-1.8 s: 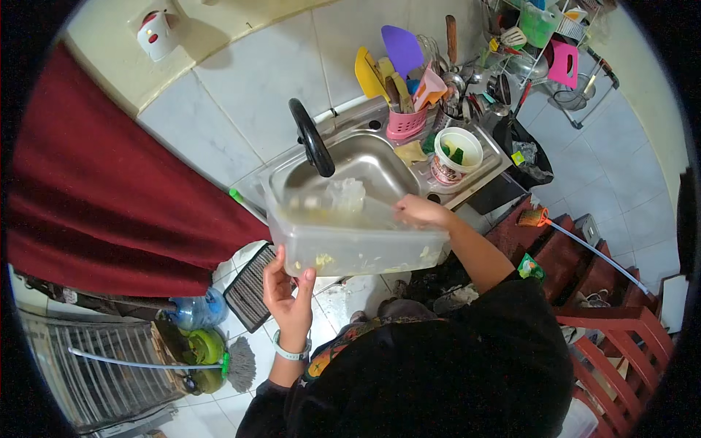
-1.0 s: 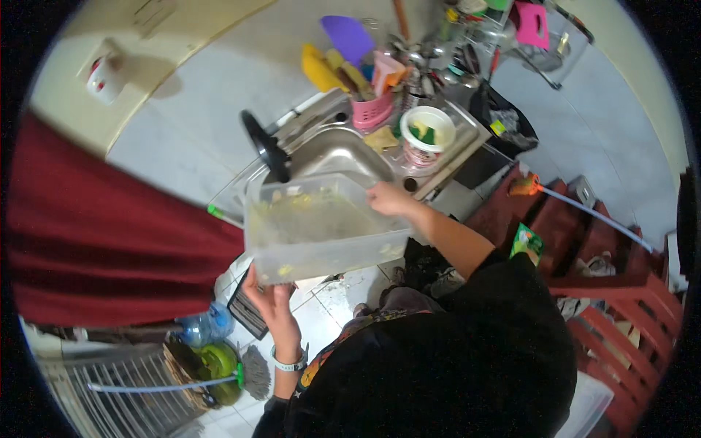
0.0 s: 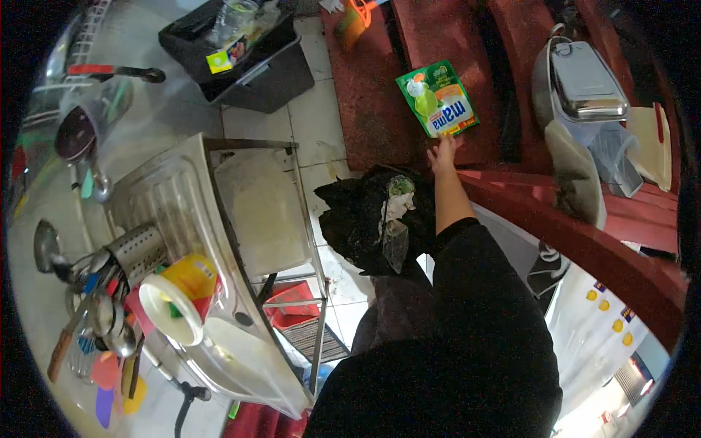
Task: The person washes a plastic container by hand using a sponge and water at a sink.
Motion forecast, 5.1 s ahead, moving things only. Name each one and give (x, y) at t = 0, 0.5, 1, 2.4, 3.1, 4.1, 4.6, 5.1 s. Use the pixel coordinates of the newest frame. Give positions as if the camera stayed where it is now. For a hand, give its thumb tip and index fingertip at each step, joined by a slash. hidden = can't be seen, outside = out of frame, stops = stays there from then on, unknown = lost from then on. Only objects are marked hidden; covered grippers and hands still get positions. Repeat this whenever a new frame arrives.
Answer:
clear plastic container: (250, 367) (252, 368) (235, 367) stops
green dish soap refill pouch: (437, 100) (441, 92) outside outside outside outside outside outside
left hand: (272, 402)/(274, 400) (278, 411)/(274, 414) (293, 411)/outside outside outside outside outside outside
right hand: (436, 133)/(443, 133) (452, 109)/(444, 104) (320, 402)/(291, 394) outside outside outside outside outside

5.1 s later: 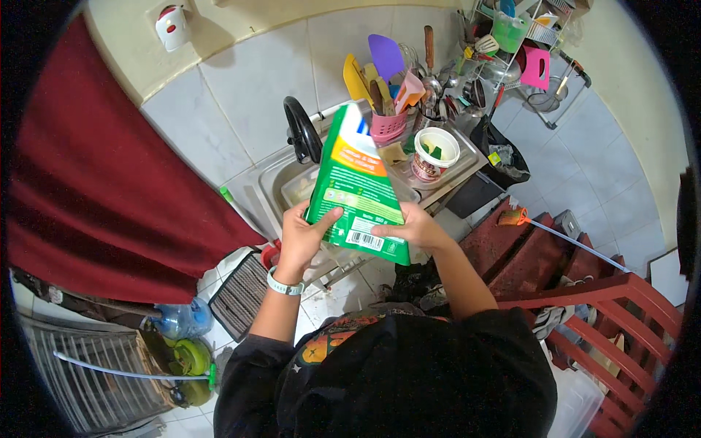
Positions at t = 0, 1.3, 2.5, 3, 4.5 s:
green dish soap refill pouch: (356, 192) (368, 201) (374, 258) (402, 242) (488, 197)
left hand: (342, 213)/(340, 202) (369, 231)/(370, 221) (341, 251)/(344, 244) (391, 231)/(392, 233) (462, 175)/(462, 181)
right hand: (375, 233)/(367, 218) (371, 211)/(368, 194) (370, 260)/(370, 245) (407, 224)/(402, 225) (452, 173)/(455, 175)

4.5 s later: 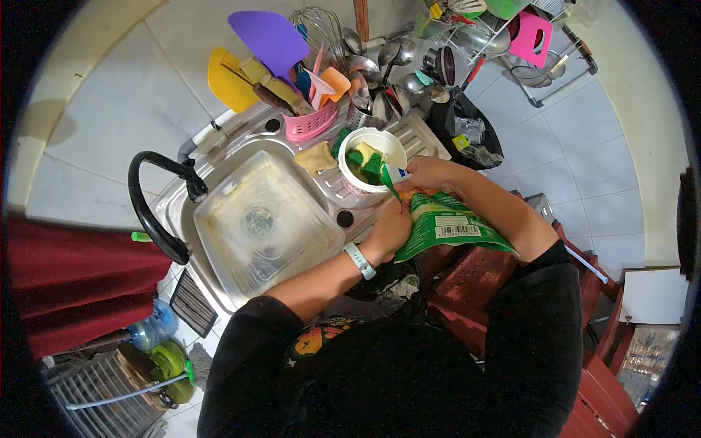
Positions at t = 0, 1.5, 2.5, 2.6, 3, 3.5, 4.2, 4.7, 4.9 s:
green dish soap refill pouch: (444, 219) (428, 228) (467, 262) (455, 270) (421, 248) stops
left hand: (408, 198)/(409, 201) (400, 203)/(397, 208) (366, 244)/(365, 245) (362, 244)/(360, 246) (324, 258)/(326, 258) (276, 279)/(281, 276) (218, 302)/(223, 298) (219, 299)/(220, 296) (239, 302)/(229, 297)
right hand: (395, 190)/(401, 191) (386, 170)/(395, 178) (475, 293)/(472, 301) (465, 291)/(468, 301) (489, 198)/(478, 196) (359, 181)/(349, 164) (379, 181)/(357, 162) (365, 186)/(361, 174) (370, 184)/(368, 172)

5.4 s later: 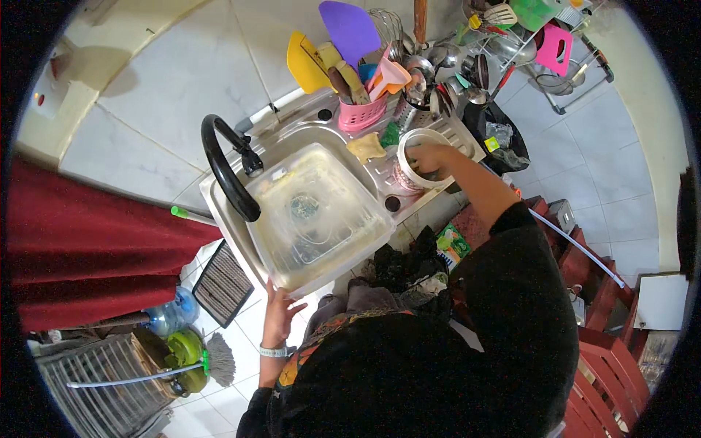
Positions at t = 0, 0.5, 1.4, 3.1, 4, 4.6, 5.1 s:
clear plastic container: (318, 219) (301, 229) (301, 229) (292, 247) (294, 250) (284, 247) (286, 248)
yellow and green sponge: (422, 166) (419, 162) (429, 140) (283, 192) (255, 240) (286, 304) (242, 260)
left hand: (284, 287)/(277, 271) (235, 292)/(237, 282) (269, 269)/(254, 271) (251, 294)/(227, 275) (254, 302)/(226, 279) (235, 296)/(220, 283) (241, 300)/(220, 287)
right hand: (418, 175)/(404, 164) (418, 174)/(410, 158) (423, 139)/(429, 129) (274, 207)/(274, 203) (257, 238)/(251, 236) (287, 307)/(282, 307) (249, 260)/(238, 257)

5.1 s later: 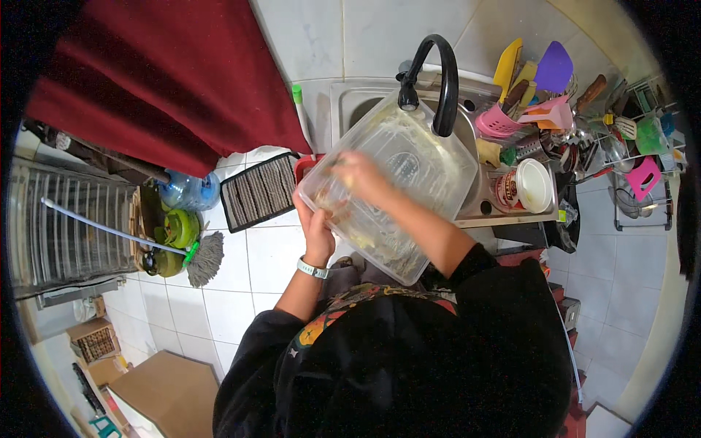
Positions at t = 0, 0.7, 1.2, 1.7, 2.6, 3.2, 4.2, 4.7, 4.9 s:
clear plastic container: (389, 186) (374, 175) (380, 174) (369, 175) (365, 170) stops
yellow and green sponge: (342, 171) (373, 242) (321, 212) (369, 244) (382, 246) (357, 236) (408, 180) (412, 161) (330, 211)
left hand: (322, 205)/(304, 181) (297, 196)/(296, 184) (295, 200)/(299, 190) (290, 203)/(292, 190) (277, 176)/(279, 167) (331, 210)/(329, 192) (322, 213)/(328, 198) (328, 219)/(325, 200) (324, 223)/(320, 203)
right hand: (345, 175)/(335, 166) (371, 245)/(364, 244) (327, 217)/(324, 216) (367, 249)/(360, 248) (392, 261)/(386, 255) (378, 253)/(369, 247) (399, 186)/(398, 183) (397, 172)/(396, 172) (345, 210)/(343, 209)

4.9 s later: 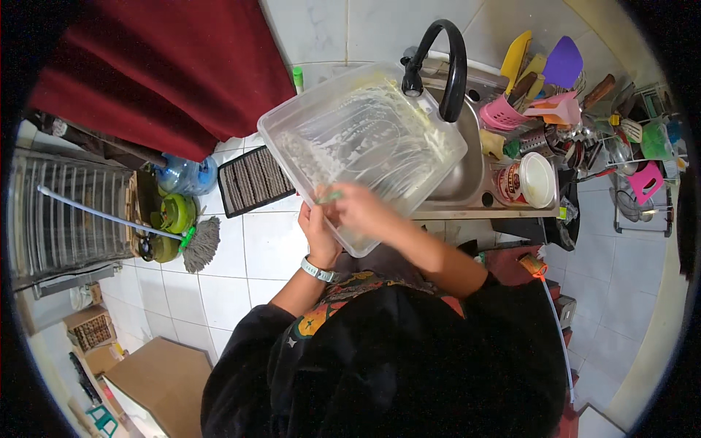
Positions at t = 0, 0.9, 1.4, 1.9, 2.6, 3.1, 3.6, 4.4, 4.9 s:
clear plastic container: (361, 153) (333, 152) (346, 159) (341, 160) (369, 182) (372, 182) (357, 174) (369, 179) (364, 176)
yellow and green sponge: (329, 196) (357, 189) (346, 179) (396, 169) (376, 109) (392, 109) (395, 113) (322, 144) (375, 145)
left hand: (323, 208)/(319, 188) (307, 214)/(303, 191) (312, 221)/(308, 193) (322, 233)/(310, 199) (334, 247)/(325, 203) (337, 244)/(327, 201) (331, 242)/(314, 197) (331, 244)/(316, 201) (327, 233)/(312, 192)
right hand: (345, 196)/(342, 195) (375, 189)/(374, 189) (365, 180)/(358, 175) (391, 178)/(389, 179) (374, 120)/(373, 120) (377, 121)/(370, 113) (393, 127)/(391, 118) (335, 158)/(321, 142) (376, 160)/(373, 149)

